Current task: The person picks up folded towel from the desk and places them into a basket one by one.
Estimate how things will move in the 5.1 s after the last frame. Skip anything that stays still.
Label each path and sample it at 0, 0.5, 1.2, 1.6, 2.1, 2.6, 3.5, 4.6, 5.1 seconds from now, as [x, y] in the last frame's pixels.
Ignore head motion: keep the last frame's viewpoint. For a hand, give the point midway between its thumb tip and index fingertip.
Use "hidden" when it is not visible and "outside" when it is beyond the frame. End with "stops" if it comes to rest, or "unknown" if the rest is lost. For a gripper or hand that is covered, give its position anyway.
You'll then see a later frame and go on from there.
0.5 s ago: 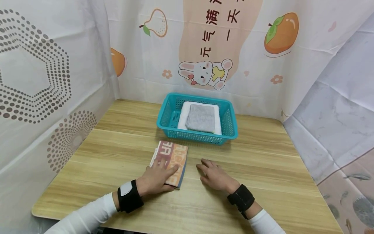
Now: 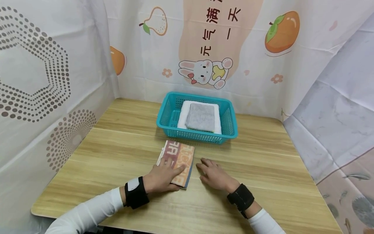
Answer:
folded pink and orange lettered towel: [176, 163] [181, 165] [181, 166] [183, 167] [187, 169] [187, 168] [188, 173] [194, 137] [198, 121]
left hand: [186, 178] [188, 178] [172, 157] [175, 160] [183, 162] [178, 157] [185, 173] [191, 136] [195, 119]
right hand: [202, 172] [202, 171] [201, 165] [202, 165] [200, 168] [202, 168] [201, 171] [205, 141] [209, 125]

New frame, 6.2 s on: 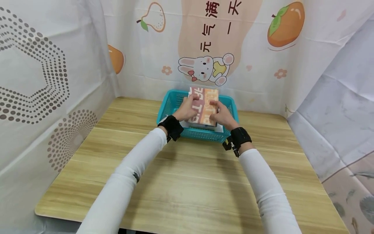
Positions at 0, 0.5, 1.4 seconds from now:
left hand: [201, 105] [199, 111] [196, 113]

